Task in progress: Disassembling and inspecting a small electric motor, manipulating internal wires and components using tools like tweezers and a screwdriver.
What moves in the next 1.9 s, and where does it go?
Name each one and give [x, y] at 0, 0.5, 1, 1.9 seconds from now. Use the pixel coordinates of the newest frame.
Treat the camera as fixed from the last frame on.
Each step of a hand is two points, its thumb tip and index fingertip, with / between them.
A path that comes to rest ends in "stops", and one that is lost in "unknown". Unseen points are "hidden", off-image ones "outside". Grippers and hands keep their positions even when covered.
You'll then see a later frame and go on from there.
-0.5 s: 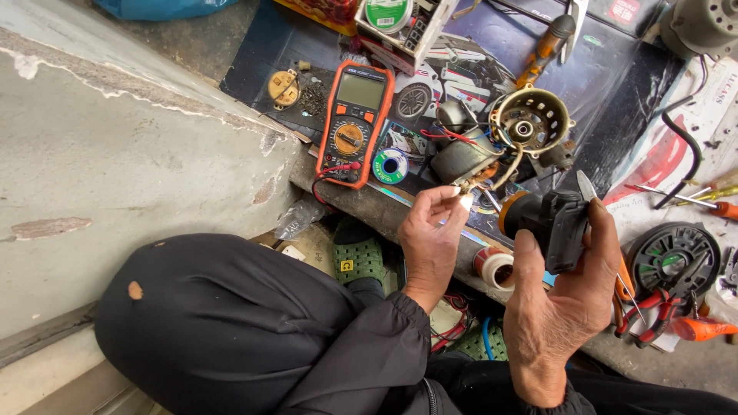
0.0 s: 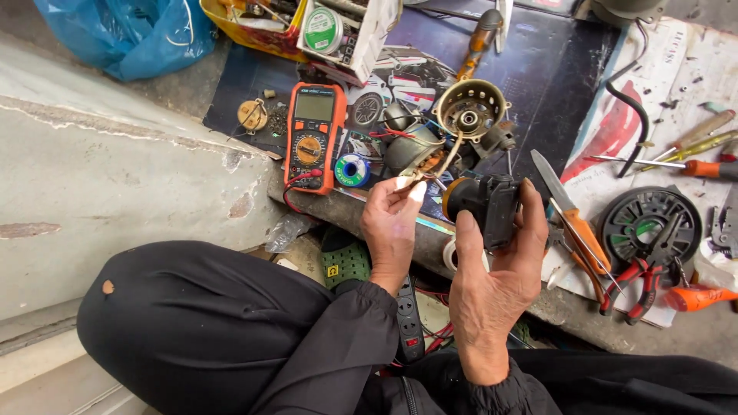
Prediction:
black headlamp with orange rim: [484, 209] [504, 213] [498, 214] [458, 219]
right hand: [464, 224]/[527, 186] [482, 228]/[545, 191] [476, 228]/[538, 190] [440, 239]/[486, 211]

